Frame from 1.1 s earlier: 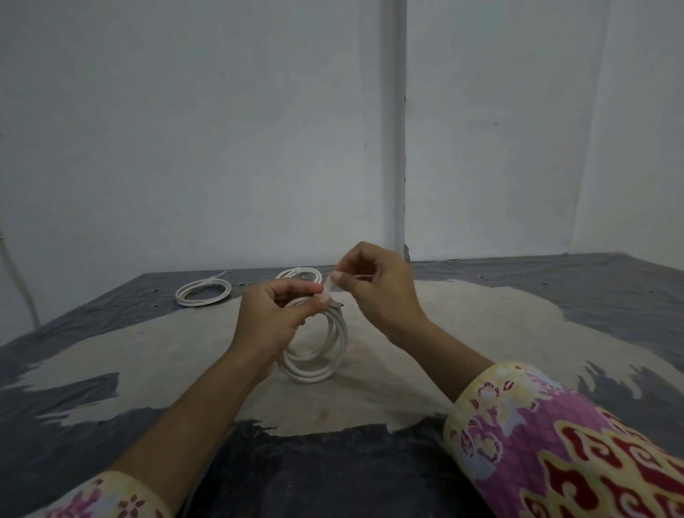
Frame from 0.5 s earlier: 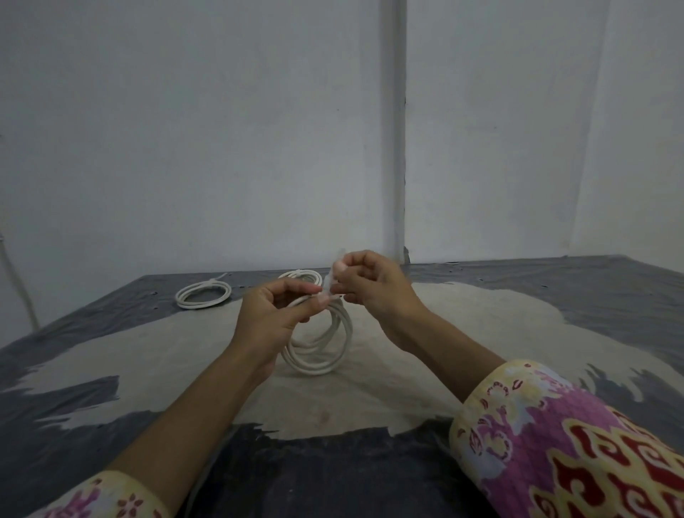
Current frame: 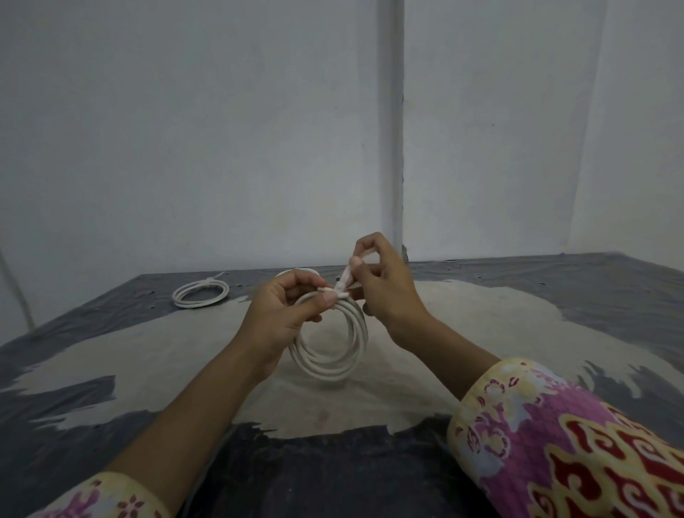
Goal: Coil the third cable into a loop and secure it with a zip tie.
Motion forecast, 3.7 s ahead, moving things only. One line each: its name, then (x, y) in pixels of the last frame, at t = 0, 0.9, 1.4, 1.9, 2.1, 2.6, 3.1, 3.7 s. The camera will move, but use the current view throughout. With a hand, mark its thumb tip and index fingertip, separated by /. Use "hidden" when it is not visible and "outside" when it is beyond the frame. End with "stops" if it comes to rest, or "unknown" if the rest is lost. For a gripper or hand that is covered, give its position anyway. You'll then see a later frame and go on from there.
coiled white cable: (328, 336) (330, 331) (335, 338) (341, 345) (349, 343) (321, 304) (342, 296) (362, 281)
white zip tie: (343, 282) (344, 272) (346, 273) (346, 276) (351, 272) (299, 267) (321, 266) (359, 267)
left hand: (332, 297)/(326, 286) (345, 305)/(339, 281) (343, 309)/(341, 286) (351, 311)/(345, 294) (354, 306)/(352, 295) (303, 274)/(305, 272) (322, 280)/(321, 272) (356, 326)/(359, 313)
right hand: (354, 256)/(353, 258) (345, 270)/(342, 274) (336, 274)/(342, 276) (338, 264)/(336, 274) (348, 258)/(348, 275) (338, 264)/(337, 301) (351, 288)/(353, 289) (371, 277)/(381, 279)

